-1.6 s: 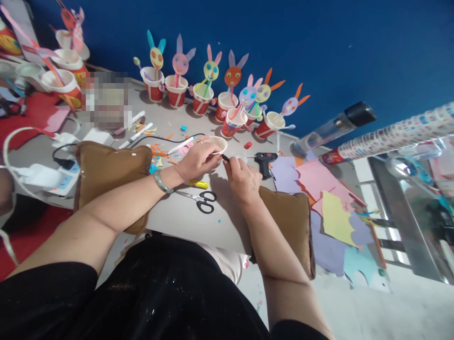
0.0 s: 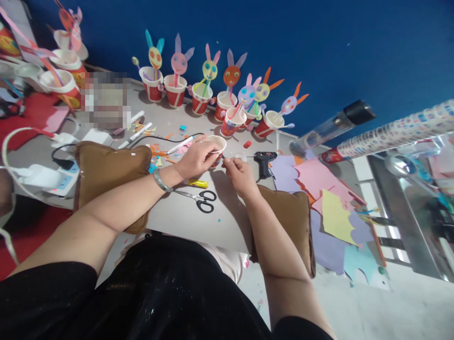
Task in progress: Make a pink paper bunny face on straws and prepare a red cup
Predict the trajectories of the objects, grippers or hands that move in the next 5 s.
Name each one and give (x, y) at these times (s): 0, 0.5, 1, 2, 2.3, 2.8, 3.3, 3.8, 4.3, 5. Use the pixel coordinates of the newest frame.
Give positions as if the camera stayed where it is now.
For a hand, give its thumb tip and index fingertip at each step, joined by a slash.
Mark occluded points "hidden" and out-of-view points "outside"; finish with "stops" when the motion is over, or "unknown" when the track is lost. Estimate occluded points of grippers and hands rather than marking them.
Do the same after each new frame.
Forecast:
small black thread snips: (224, 158) (229, 159) (233, 158) (235, 159) (235, 158) (236, 160) stops
right hand: (223, 155)/(223, 168) (224, 160)/(227, 165) (226, 157)/(229, 164) (220, 159)/(232, 157) (219, 160)/(231, 155) (219, 161)/(229, 154) stops

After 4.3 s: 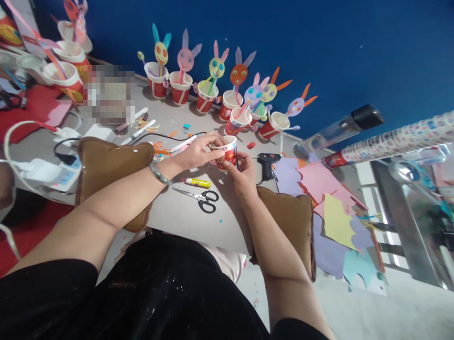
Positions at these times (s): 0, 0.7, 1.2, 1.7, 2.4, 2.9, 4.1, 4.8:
red patterned paper cup: (228, 152) (226, 152) (226, 152) (223, 152) (216, 166) (215, 167) (214, 166) (223, 149)
left hand: (226, 155)/(221, 153) (224, 153)/(220, 154) (223, 152)/(221, 153) (223, 144)/(219, 148) (224, 151)/(221, 155) (223, 153)/(222, 156) (222, 152)/(220, 156) (221, 144)/(218, 145)

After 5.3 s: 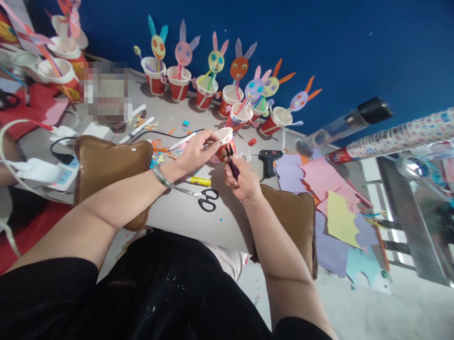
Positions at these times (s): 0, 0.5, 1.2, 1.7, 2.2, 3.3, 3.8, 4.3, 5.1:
right hand: (234, 149)/(225, 160) (233, 148)/(226, 160) (232, 149)/(227, 160) (233, 149)/(229, 159) (233, 148)/(228, 160) (234, 150)/(227, 162) (233, 147)/(227, 161) (233, 148)/(227, 160) (233, 153)/(236, 161)

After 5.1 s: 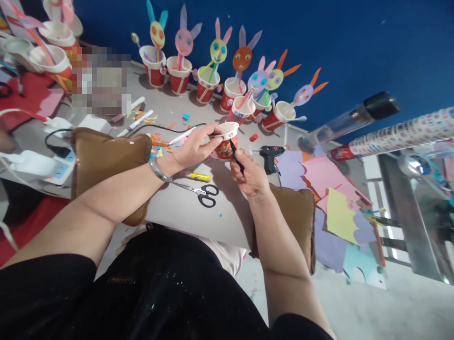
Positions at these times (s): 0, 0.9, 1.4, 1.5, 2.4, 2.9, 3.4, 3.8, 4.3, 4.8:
red patterned paper cup: (226, 140) (225, 148) (223, 150) (223, 150) (222, 152) (223, 144) (225, 143) (226, 140) stops
right hand: (235, 148)/(237, 157) (238, 148)/(233, 159) (237, 150)/(234, 160) (237, 150)/(234, 160) (234, 151)/(239, 161) (231, 148)/(235, 161) (228, 154)/(232, 159) stops

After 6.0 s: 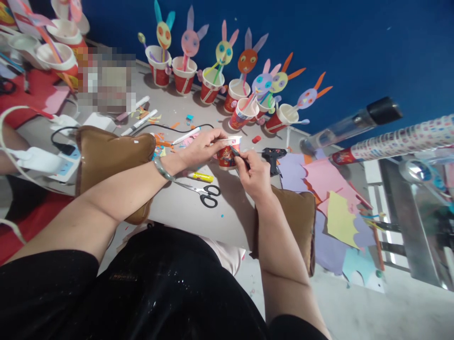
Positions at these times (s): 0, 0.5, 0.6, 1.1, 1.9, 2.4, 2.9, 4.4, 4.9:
red patterned paper cup: (228, 152) (234, 144) (235, 144) (240, 142) stops
left hand: (230, 142)/(226, 145) (225, 138)/(221, 140) (223, 139)/(221, 141) (228, 145)/(224, 145) (234, 148)/(225, 147) stops

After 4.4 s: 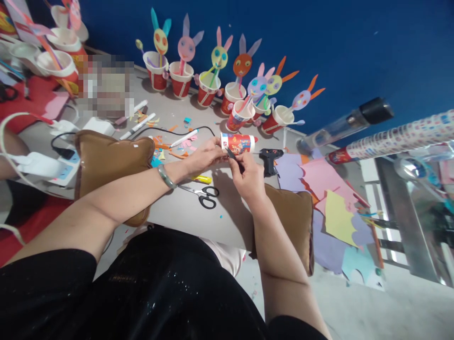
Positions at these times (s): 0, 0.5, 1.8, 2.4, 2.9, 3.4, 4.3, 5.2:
left hand: (234, 153)/(229, 146) (231, 152)/(228, 143) (224, 148)/(221, 145) (227, 150)/(223, 147) (235, 152)/(225, 148) (236, 150)/(223, 150) (235, 147)/(225, 148) (226, 152)/(219, 150)

